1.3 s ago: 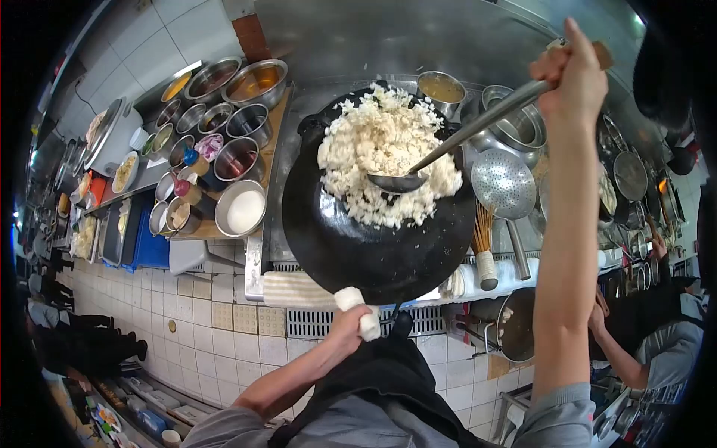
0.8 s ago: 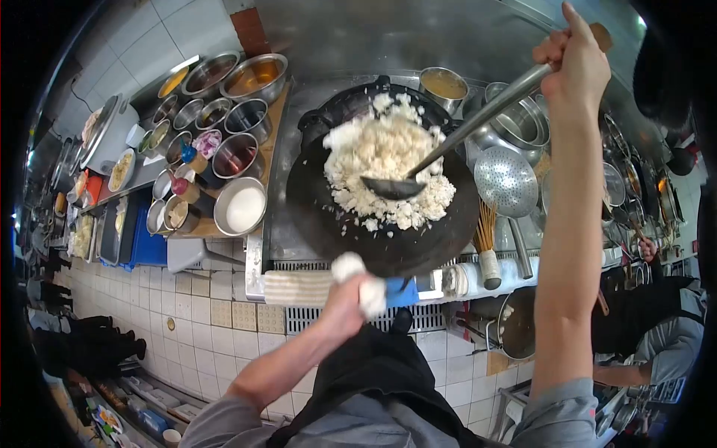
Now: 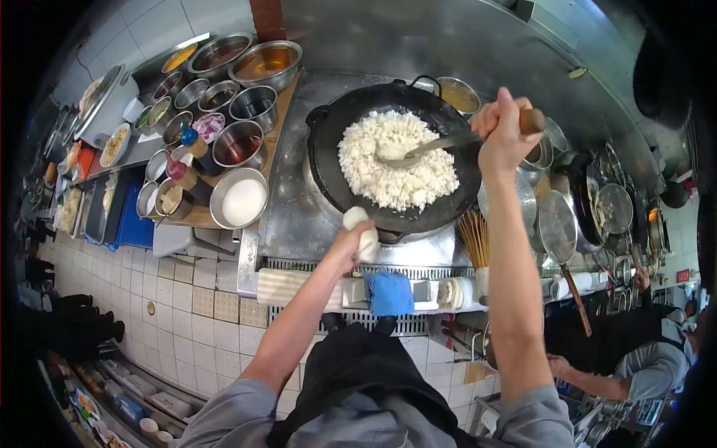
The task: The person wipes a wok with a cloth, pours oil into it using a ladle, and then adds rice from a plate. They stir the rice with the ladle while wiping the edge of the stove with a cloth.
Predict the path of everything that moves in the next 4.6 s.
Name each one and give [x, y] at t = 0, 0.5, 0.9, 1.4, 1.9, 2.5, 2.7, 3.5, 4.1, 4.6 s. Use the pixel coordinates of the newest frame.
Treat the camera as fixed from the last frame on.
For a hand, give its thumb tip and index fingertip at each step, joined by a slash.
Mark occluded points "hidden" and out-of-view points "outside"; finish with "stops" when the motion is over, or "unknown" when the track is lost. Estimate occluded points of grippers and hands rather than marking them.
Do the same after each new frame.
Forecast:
long metal ladle with wooden grip: [443, 143] [468, 149] [468, 174] [433, 161] [398, 148] [391, 151] [397, 119] [446, 152] [503, 189] [479, 165]
cream-white cloth: [362, 233] [300, 284] stops
left hand: [370, 227]/[370, 229] [312, 302]/[296, 274] [295, 326]/[274, 298] [309, 367]/[294, 346] [309, 393]/[295, 384] [306, 387]/[294, 380] [306, 387]/[294, 380] [312, 388]/[303, 383] [387, 335]/[386, 318] [400, 317]/[406, 296]
right hand: [525, 90]/[519, 116] [557, 100]/[552, 125] [540, 104]/[541, 135] [428, 102]/[444, 127] [424, 63]/[440, 90] [415, 55]/[421, 77] [410, 10]/[419, 26] [504, 64]/[506, 84] [566, 124]/[569, 154] [548, 120]/[547, 141]

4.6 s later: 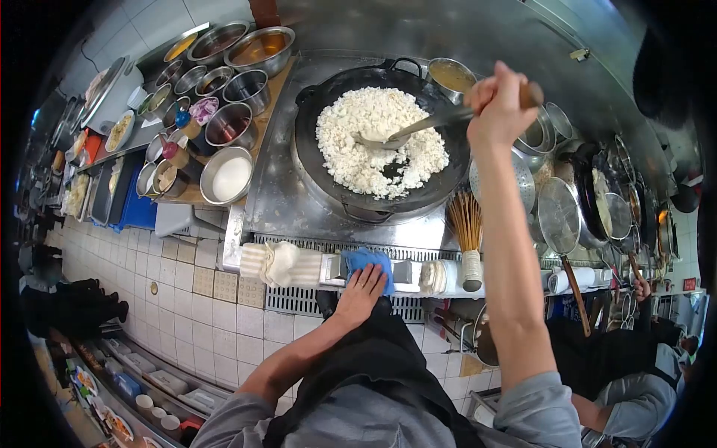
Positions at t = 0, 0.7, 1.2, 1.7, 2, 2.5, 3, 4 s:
black wok: [382, 140] [382, 140] [380, 138] [367, 168] [375, 163] [369, 186] [367, 183] [380, 133]
long metal ladle with wooden grip: [428, 122] [442, 101] [387, 84] [437, 142] [439, 124] [460, 110] [461, 117] [461, 102]
blue cloth: [370, 269] [320, 220] [359, 210] [350, 250] [350, 249] [349, 296] [353, 282] [348, 210]
left hand: [376, 297]/[383, 275] [312, 223]/[321, 215] [379, 228]/[370, 215] [381, 258]/[359, 257] [376, 276]/[354, 278] [378, 304]/[358, 304] [381, 295]/[360, 295] [341, 203]/[346, 206]
right hand: [507, 68]/[508, 92] [497, 32]/[499, 56] [430, 12]/[437, 35] [542, 68]/[544, 86] [538, 31]/[541, 47] [572, 12]/[575, 36] [563, 1]/[572, 27] [538, 27]/[538, 63]

